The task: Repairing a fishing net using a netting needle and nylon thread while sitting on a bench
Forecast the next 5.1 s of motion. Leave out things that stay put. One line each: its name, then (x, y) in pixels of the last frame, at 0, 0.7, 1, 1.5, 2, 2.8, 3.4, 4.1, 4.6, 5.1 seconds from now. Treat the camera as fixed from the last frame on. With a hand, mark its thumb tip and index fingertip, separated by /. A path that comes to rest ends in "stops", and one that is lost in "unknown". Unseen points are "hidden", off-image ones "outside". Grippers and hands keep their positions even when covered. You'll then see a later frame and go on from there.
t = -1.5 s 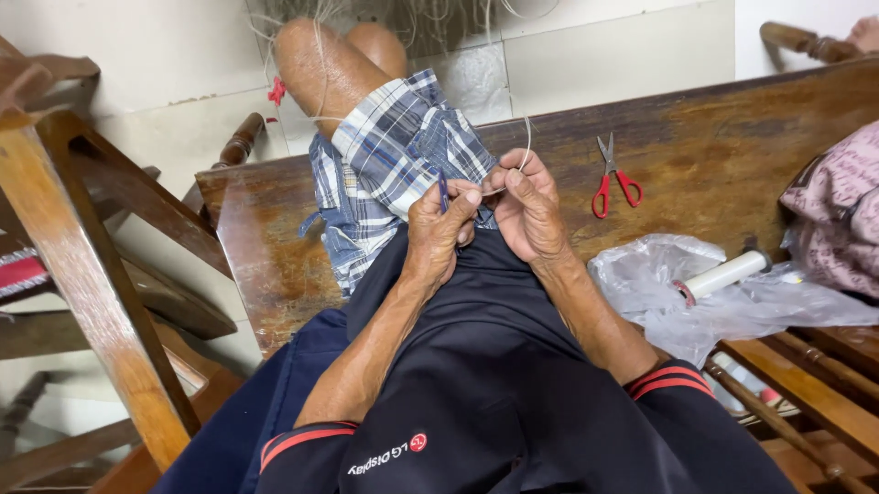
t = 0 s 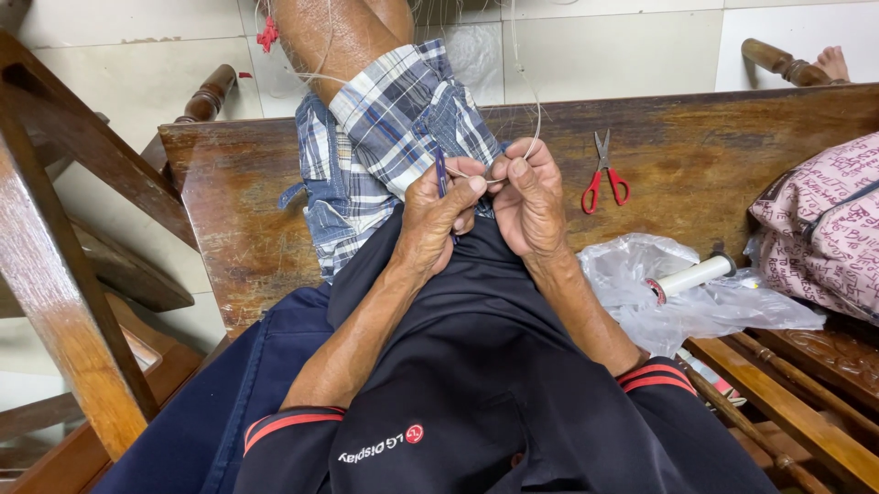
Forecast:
blue netting needle: (441, 180) (435, 177) (439, 179) (438, 178) (437, 179) (437, 178) (440, 181) (423, 173) (424, 174) (429, 203)
left hand: (481, 180)/(479, 166) (476, 173)/(475, 168) (479, 176)/(478, 172) (478, 173)/(479, 168) (480, 178)/(480, 174) (479, 178)/(481, 173) (484, 182)/(481, 172) (457, 173)/(467, 163) (456, 170)/(467, 155) (443, 204)/(447, 217)
right hand: (515, 159)/(513, 150) (513, 159)/(505, 154) (526, 153)/(511, 155) (534, 153)/(518, 159) (535, 148)/(522, 150) (493, 174)/(508, 149) (494, 175)/(510, 149) (494, 179)/(509, 156) (497, 175)/(512, 151) (500, 170)/(515, 149)

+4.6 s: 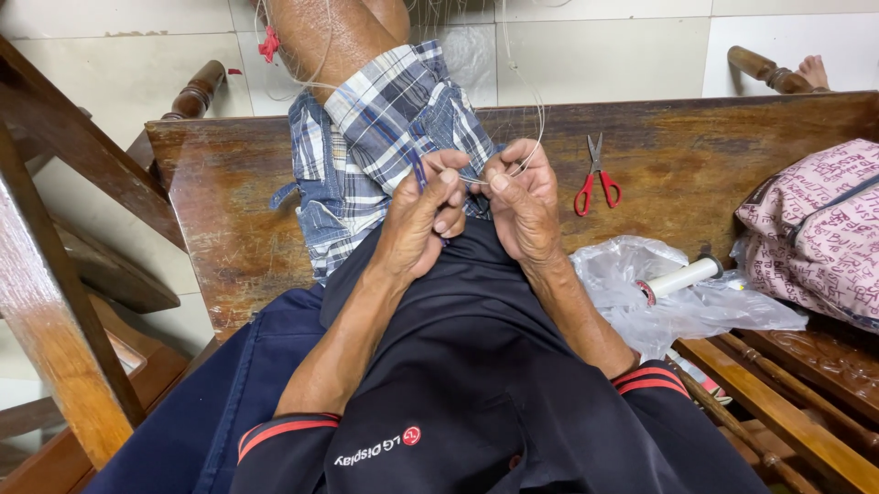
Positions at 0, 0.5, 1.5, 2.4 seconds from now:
blue netting needle: (420, 176) (425, 205) (470, 192) (470, 191)
nylon fishing net with white cord: (532, 152) (532, 151) (541, 145) (554, 152)
left hand: (452, 172)/(463, 157) (440, 206)/(443, 219) (458, 199)/(465, 208) (459, 204)/(466, 217)
right hand: (493, 177)/(508, 154) (496, 173)/(511, 152) (500, 170)/(523, 150) (496, 174)/(524, 160)

